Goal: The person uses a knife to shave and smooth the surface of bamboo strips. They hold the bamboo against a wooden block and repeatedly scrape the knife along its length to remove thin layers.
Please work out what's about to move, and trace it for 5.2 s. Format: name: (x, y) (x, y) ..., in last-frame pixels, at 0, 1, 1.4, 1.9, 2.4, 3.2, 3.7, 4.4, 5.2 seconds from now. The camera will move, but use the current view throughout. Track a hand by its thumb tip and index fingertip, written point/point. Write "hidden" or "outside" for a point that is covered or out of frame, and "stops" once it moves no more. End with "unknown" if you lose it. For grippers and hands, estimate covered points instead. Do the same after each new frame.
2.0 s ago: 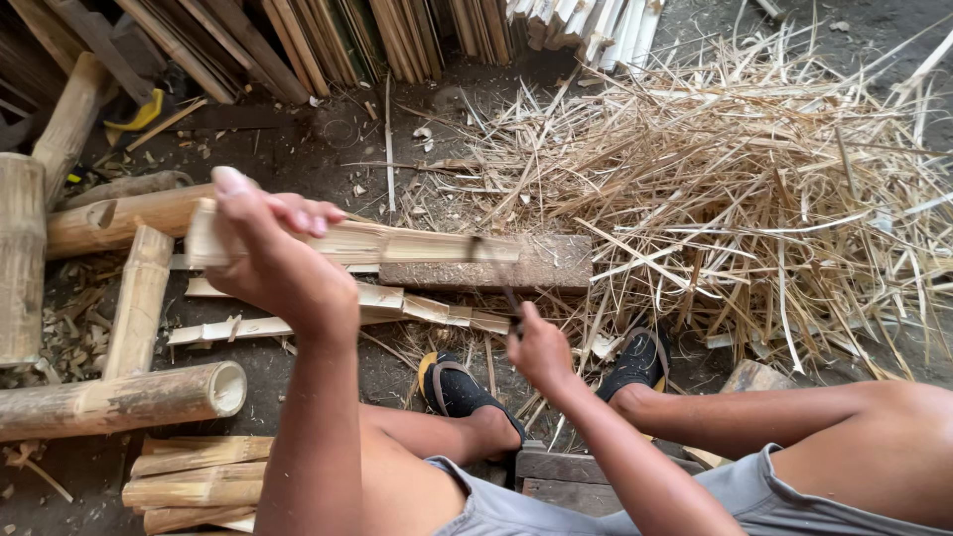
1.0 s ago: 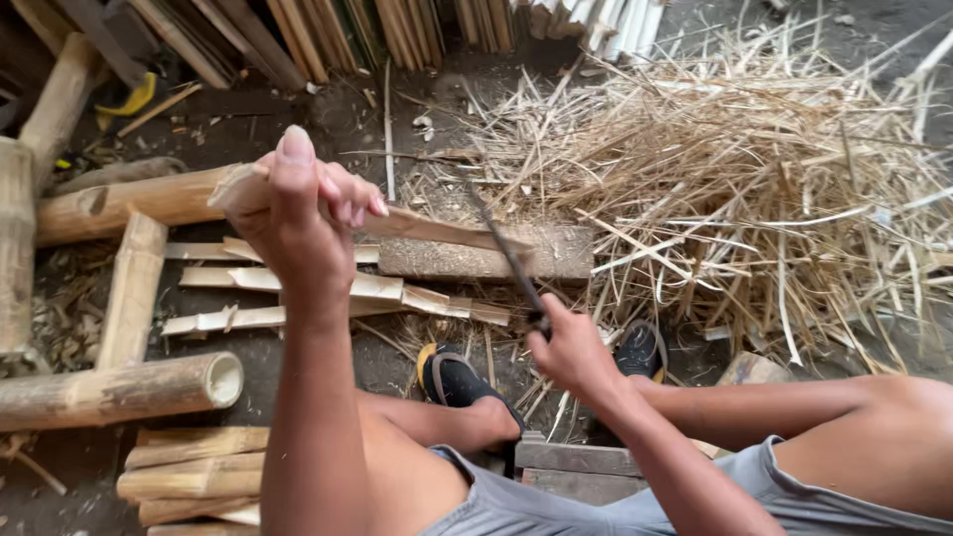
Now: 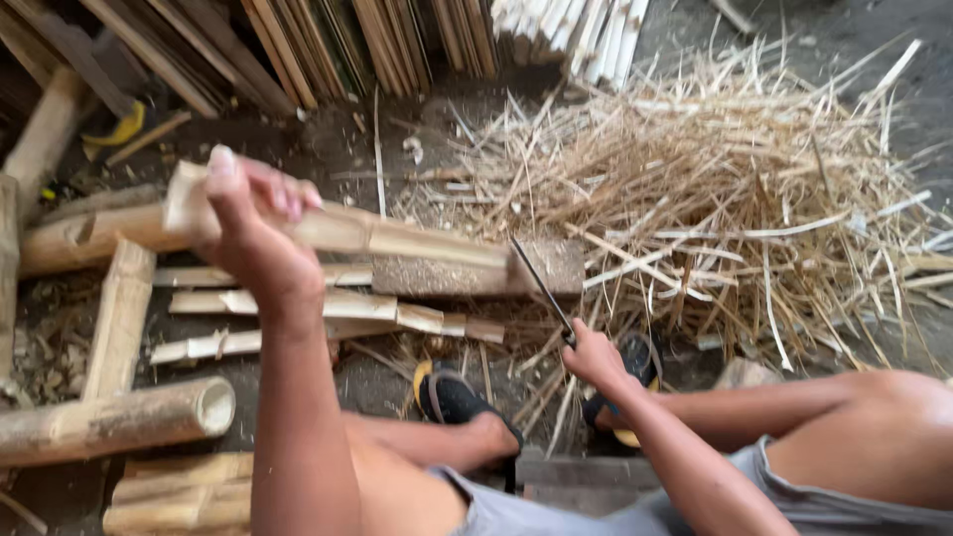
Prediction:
long dark-bladed knife: (546, 295) (463, 246) (518, 274) (538, 290) (538, 282) (292, 355) (282, 316) (375, 230) (499, 248)
split bamboo strip: (369, 234) (384, 195) (374, 197) (368, 212) (332, 191) (191, 406) (263, 439) stops
split bamboo strip: (357, 307) (357, 307) (357, 307) (357, 307) (357, 307) (357, 307) (357, 307) (117, 269) (473, 271)
left hand: (229, 154)/(251, 180) (342, 154)/(315, 165) (334, 143)/(303, 148) (295, 133)/(223, 135) (423, 200)/(408, 206) (240, 407)/(246, 409) (264, 368)/(250, 360) (322, 250)/(323, 244) (313, 142)/(382, 157)
right hand: (569, 342)/(573, 318) (518, 335)/(527, 330) (552, 338)/(552, 326) (552, 327)/(557, 316) (559, 334)/(562, 321) (344, 380)/(347, 361) (326, 349)/(335, 341) (392, 295)/(396, 286) (535, 327)/(543, 322)

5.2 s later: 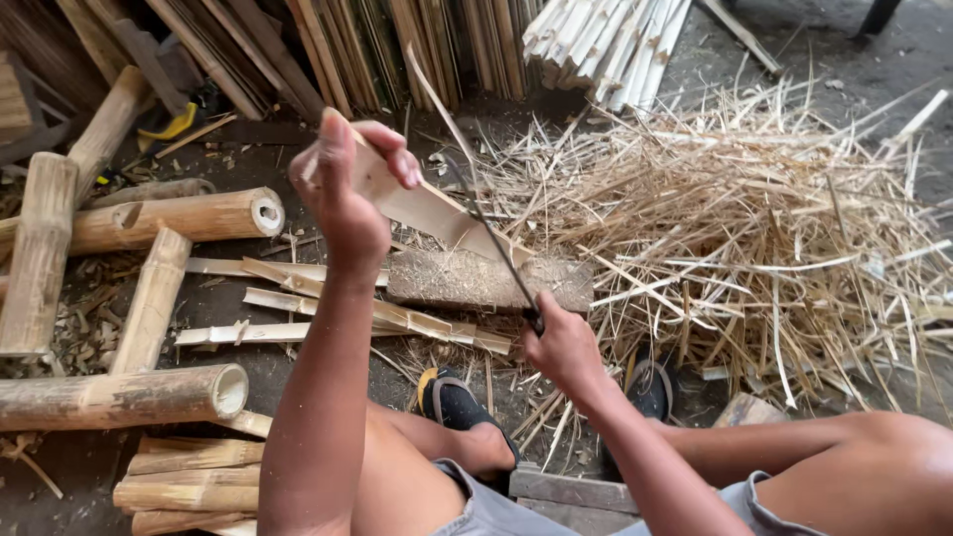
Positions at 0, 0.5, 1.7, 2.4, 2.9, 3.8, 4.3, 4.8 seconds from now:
long dark-bladed knife: (500, 250) (520, 263) (484, 251) (482, 258) (455, 253) (524, 299) (584, 290) (458, 276)
split bamboo strip: (424, 208) (414, 217) (426, 232) (409, 224) (389, 220) (407, 216) (418, 218) (489, 281)
left hand: (326, 128)/(388, 149) (303, 155)/(334, 164) (381, 224)/(357, 215) (311, 172)/(308, 172) (280, 165)/(272, 161) (292, 137)/(290, 135) (318, 173)/(310, 166) (433, 292)/(412, 268)
right hand: (530, 328)/(538, 324) (545, 339)/(548, 331) (512, 322)/(521, 305) (520, 337)/(525, 330) (497, 331)/(509, 315) (550, 352)/(556, 341) (583, 342)/(589, 339) (531, 370)/(542, 354)

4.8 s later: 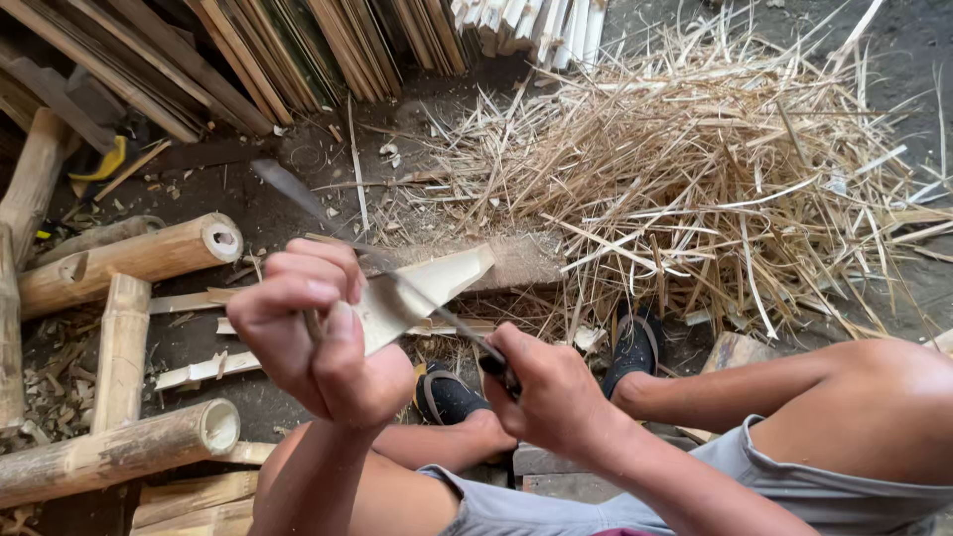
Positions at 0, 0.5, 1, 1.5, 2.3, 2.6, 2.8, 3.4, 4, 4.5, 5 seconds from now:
long dark-bladed knife: (402, 283) (450, 270) (433, 258) (385, 278) (489, 252) (523, 274) (495, 277) (413, 263) (505, 278) (446, 269) (496, 270)
split bamboo strip: (410, 293) (404, 305) (378, 283) (358, 275) (334, 251) (327, 237) (352, 258) (361, 258) (325, 256) (360, 261) (328, 251)
left hand: (351, 315)/(321, 296) (352, 333)/(316, 325) (298, 295)/(262, 286) (251, 284)/(212, 278) (167, 240)/(169, 233) (87, 214)/(200, 203) (182, 216)/(270, 236) (165, 240)/(266, 256) (86, 226)/(186, 231) (262, 208)/(291, 253) (186, 184)/(233, 239)
right hand: (489, 365)/(497, 347) (496, 357)/(505, 333) (487, 346)/(487, 327) (464, 349)/(472, 335) (519, 312)/(528, 297) (540, 319)/(549, 311) (531, 340)/(532, 325) (469, 344)/(481, 326) (514, 320)/(524, 305) (488, 351)/(493, 330) (518, 331)/(516, 314)

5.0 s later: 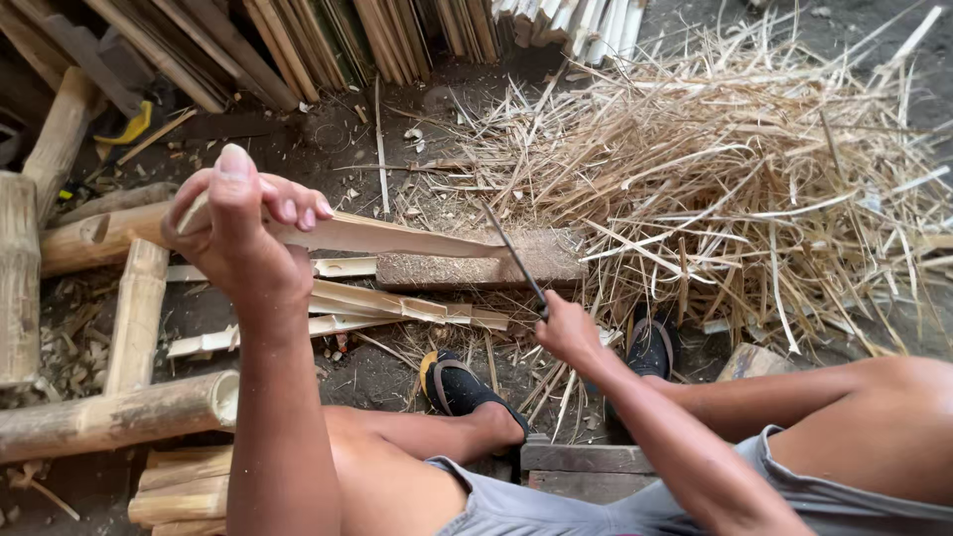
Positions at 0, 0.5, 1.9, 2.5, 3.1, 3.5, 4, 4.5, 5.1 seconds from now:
long dark-bladed knife: (520, 265) (537, 269) (451, 242) (489, 252) (475, 229) (491, 252) (523, 270) (531, 274) (568, 277)
split bamboo strip: (365, 235) (348, 229) (379, 211) (359, 198) (406, 208) (378, 202) (364, 197) (382, 199) (474, 278)
left hand: (230, 157)/(271, 216) (167, 143)/(210, 193) (341, 172)/(286, 177) (270, 143)/(236, 156) (383, 168)/(326, 182) (331, 145)/(285, 168) (274, 124)/(231, 145) (324, 137)/(276, 139) (464, 217)/(463, 197)
right hand: (539, 328)/(537, 311) (560, 322)/(560, 307) (502, 329)/(515, 322) (530, 318)/(535, 304) (503, 326)/(507, 318) (514, 322)/(518, 304) (536, 320)/(539, 309) (552, 326)/(557, 308) (567, 327)/(571, 327)

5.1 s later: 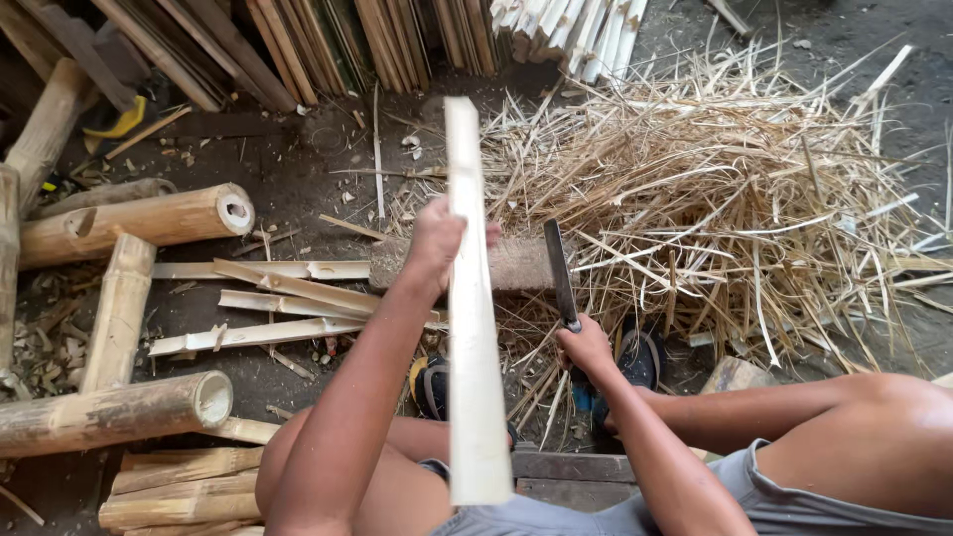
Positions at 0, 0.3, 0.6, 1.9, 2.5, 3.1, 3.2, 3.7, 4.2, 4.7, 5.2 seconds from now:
long dark-bladed knife: (561, 280) (559, 278) (554, 275) (458, 272) (461, 263) (496, 252) (474, 242) (537, 275) (520, 260) (524, 270) (489, 264)
split bamboo strip: (471, 275) (394, 162) (369, 181) (373, 223) (386, 215) (358, 222) (357, 204) (370, 208) (365, 212) (361, 215) (390, 215)
left hand: (464, 215)/(463, 195) (435, 169)/(440, 161) (395, 149)/(406, 153) (208, 172)/(252, 204) (243, 183)/(276, 218) (192, 162)/(214, 195) (200, 164)/(221, 196) (168, 172)/(250, 164) (145, 158)/(240, 191) (180, 143)/(246, 189) (272, 151)/(301, 208)
right hand: (559, 329)/(563, 329) (557, 335)/(568, 330) (565, 338)/(567, 323) (504, 323)/(508, 309) (482, 307)/(489, 285) (510, 301)/(514, 278) (509, 311)/(508, 295) (547, 326)/(557, 308) (531, 312)/(535, 296) (524, 317)/(532, 306) (521, 339)/(526, 326)

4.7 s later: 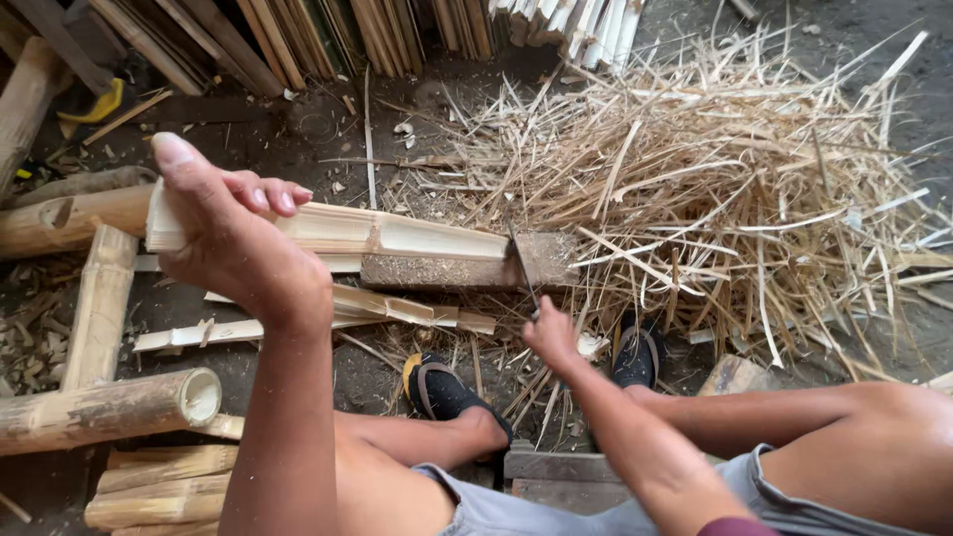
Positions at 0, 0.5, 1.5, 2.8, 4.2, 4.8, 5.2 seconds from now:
long dark-bladed knife: (524, 274) (490, 272) (504, 269) (497, 250) (301, 303) (240, 347) (293, 254)
split bamboo strip: (357, 231) (393, 230) (369, 196) (363, 200) (181, 328) (158, 454) (103, 459)
left hand: (159, 158)/(233, 205) (260, 166)/(292, 225) (323, 154)/(298, 157) (287, 133)/(250, 145) (252, 324)/(251, 317) (241, 395)/(214, 394) (300, 257)/(310, 267)
right hand: (524, 322)/(532, 311) (522, 349)/(528, 335) (533, 342)/(538, 327) (518, 322)/(523, 309) (363, 352)/(371, 332) (289, 367)/(293, 353) (327, 306)/(337, 297)

